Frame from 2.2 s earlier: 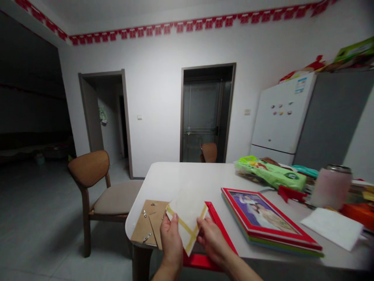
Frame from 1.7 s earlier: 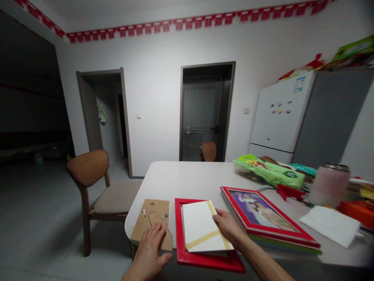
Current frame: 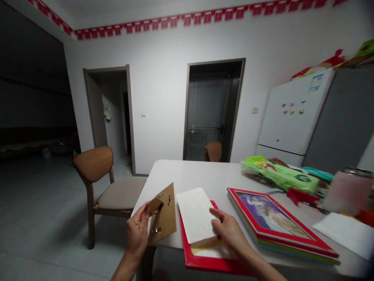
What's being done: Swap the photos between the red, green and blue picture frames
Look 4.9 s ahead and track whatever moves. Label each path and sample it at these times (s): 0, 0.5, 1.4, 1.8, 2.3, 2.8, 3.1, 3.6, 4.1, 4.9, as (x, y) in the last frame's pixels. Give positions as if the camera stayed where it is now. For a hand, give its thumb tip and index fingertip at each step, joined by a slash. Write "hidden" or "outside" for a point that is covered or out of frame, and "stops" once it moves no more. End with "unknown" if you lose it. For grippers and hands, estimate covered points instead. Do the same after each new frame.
red picture frame: (210, 242) (210, 242) (210, 242) (210, 242) (210, 231) (204, 227) (199, 223) (201, 225) (204, 229) (202, 227)
brown backing board with stand: (162, 214) (190, 215) (207, 227) (219, 230) (212, 229) (205, 224) (200, 221) (201, 224) stops
white backing sheet: (198, 215) (210, 227) (189, 211) (189, 211) hidden hidden hidden hidden hidden hidden
left hand: (150, 209)/(151, 202) (179, 212)/(182, 204) (229, 229)/(231, 219) (211, 251)/(196, 220) (207, 268)/(201, 242) (193, 262)/(196, 244) (192, 260)/(196, 242) (192, 257)/(195, 246) (190, 257)/(194, 248) (200, 263)/(194, 247)
right hand: (214, 221)/(208, 208) (224, 235)/(214, 226) (225, 235)/(217, 216) (221, 206)/(222, 211) (217, 217)/(215, 216) (220, 232)/(214, 226) (218, 230)/(212, 228) (210, 242)/(205, 234) (206, 231)/(200, 217) (200, 241)/(194, 246)

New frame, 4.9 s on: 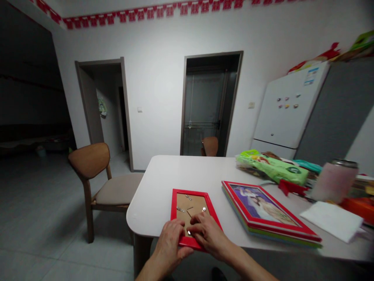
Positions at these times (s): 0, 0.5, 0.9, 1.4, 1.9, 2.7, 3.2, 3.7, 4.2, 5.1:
red picture frame: (195, 219) (197, 220) (199, 219) (199, 221) (199, 222) (199, 225) (204, 223) (229, 191) (276, 196) (202, 180)
brown backing board with stand: (194, 216) (196, 217) (197, 219) (199, 219) (198, 219) (197, 224) (203, 222) hidden hidden hidden
couple photo with yellow tape on its back: hidden hidden hidden hidden hidden hidden hidden (222, 185) (268, 193) (200, 178)
stack of red, green and blue picture frames: (264, 209) (264, 209) (264, 209) (264, 209) (264, 209) (264, 209) (264, 209) (264, 209) (264, 209) (201, 198)
left hand: (193, 252)/(188, 238) (195, 253)/(190, 238) (195, 253)/(190, 237) (195, 254)/(192, 237) (199, 258)/(194, 235) (200, 268)/(195, 247) (199, 258)/(202, 233) (235, 206)/(218, 191) (261, 211)/(258, 209) (187, 200)/(189, 190)
right hand: (193, 232)/(189, 236) (203, 252)/(193, 239) (207, 214)/(206, 215) (211, 216)/(208, 221) (185, 210)/(184, 214) (192, 199)/(192, 200) (213, 193)/(209, 194) (240, 203)/(231, 193) (290, 197)/(279, 190) (219, 186)/(217, 185)

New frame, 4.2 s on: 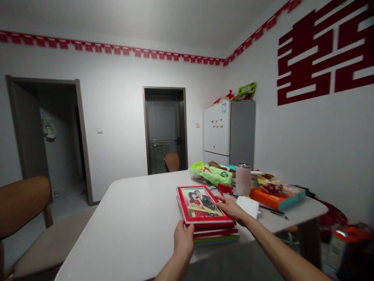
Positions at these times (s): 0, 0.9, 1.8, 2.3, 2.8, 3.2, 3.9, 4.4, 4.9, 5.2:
red picture frame: (202, 205) (152, 204) (122, 223) (122, 223) (140, 206) (149, 214) (169, 253) (154, 266) (153, 263) (151, 265)
brown backing board with stand: hidden hidden hidden hidden hidden hidden (168, 253) (155, 264) (156, 260) (156, 261)
couple photo with yellow tape on its back: (202, 203) (153, 202) (147, 204) (141, 208) (143, 204) (151, 210) hidden hidden hidden hidden
stack of red, green and blue picture frames: (209, 231) (154, 223) (146, 205) stops
left hand: (195, 222)/(194, 221) (139, 231)/(142, 218) (141, 197)/(133, 174) (120, 182)/(136, 200) unknown
right hand: (214, 203)/(209, 198) (168, 206)/(169, 204) (141, 202)/(150, 171) (155, 182)/(152, 203) (142, 211)/(145, 209) (144, 238)/(144, 224) (183, 243)/(183, 224) (176, 252)/(168, 241) (172, 248)/(167, 243) (170, 244)/(166, 245)

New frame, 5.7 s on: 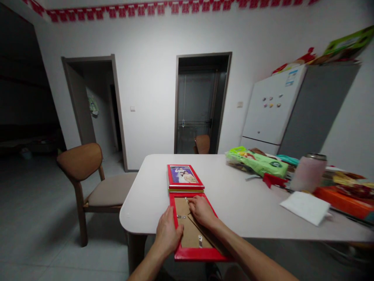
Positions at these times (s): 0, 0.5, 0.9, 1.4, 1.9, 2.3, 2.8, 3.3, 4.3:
red picture frame: (196, 225) (195, 224) (196, 225) (197, 226) (197, 225) (200, 228) (200, 226) (200, 225) (209, 224)
brown backing board with stand: (193, 224) (193, 223) (196, 225) (197, 225) (197, 224) (179, 215) (152, 219) (157, 219) (151, 221)
white backing sheet: hidden hidden hidden hidden hidden (197, 222) (197, 222) (197, 222) (187, 200)
left hand: (180, 225)/(173, 206) (179, 225)/(174, 206) (180, 222)/(174, 207) (180, 224)/(174, 206) (180, 223)/(174, 206) (167, 205)/(168, 209) (143, 208)/(143, 212) (142, 212)/(140, 203) (190, 221)/(192, 202)
right hand: (192, 204)/(190, 205) (186, 203)/(184, 199) (181, 212)/(180, 212) (205, 246)/(198, 240) (200, 225)/(193, 214) (184, 215)/(179, 206) (212, 215)/(210, 210) (215, 217)/(211, 211) (215, 210)/(217, 198)

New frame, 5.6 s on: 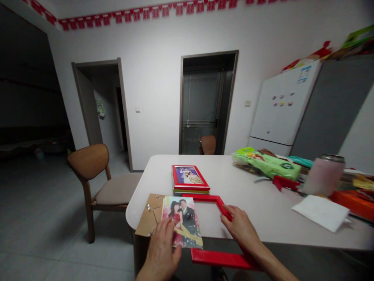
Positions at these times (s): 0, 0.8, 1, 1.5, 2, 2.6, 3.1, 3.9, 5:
brown backing board with stand: (151, 216) (151, 216) (151, 216) (151, 216) (151, 216) (160, 217) (166, 212) (214, 225) (214, 225)
white backing sheet: hidden (185, 195) (203, 207) (216, 223) (211, 222) (211, 220) (213, 222) hidden hidden
left hand: (175, 244)/(177, 222) (177, 200)/(180, 193) (191, 208)/(194, 202) (203, 249)/(199, 225) (218, 274)/(204, 232) (162, 249)/(159, 218) (165, 234)/(162, 215) (212, 251)/(203, 229) (214, 269)/(205, 237)
right hand: (224, 214)/(222, 206) (198, 215)/(192, 216) (214, 206)/(208, 204) (222, 211)/(214, 205) (217, 210)/(216, 209) (192, 217)/(190, 210) (184, 231)/(176, 213) (231, 244)/(220, 229) (223, 222)/(218, 218)

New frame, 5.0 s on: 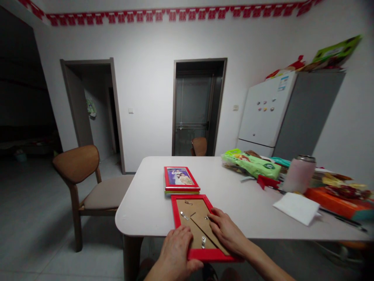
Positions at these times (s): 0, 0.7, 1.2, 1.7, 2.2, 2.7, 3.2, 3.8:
red picture frame: (199, 226) (198, 226) (197, 227) (197, 228) (196, 227) (198, 228) (206, 221) (239, 206)
brown backing board with stand: (198, 224) (197, 223) (196, 225) (195, 226) (195, 226) (197, 227) (206, 219) hidden
left hand: (202, 269)/(194, 237) (201, 267)/(194, 236) (196, 272)/(191, 234) (196, 272)/(190, 232) (196, 274)/(189, 231) (199, 274)/(192, 233) (220, 250)/(220, 224) (230, 218)/(217, 196)
right hand: (211, 222)/(207, 218) (211, 259)/(200, 247) (187, 221)/(180, 217) (187, 216)/(181, 213) (187, 203)/(187, 207) (190, 197)/(190, 200) (232, 217)/(224, 216) (253, 206)/(246, 203)

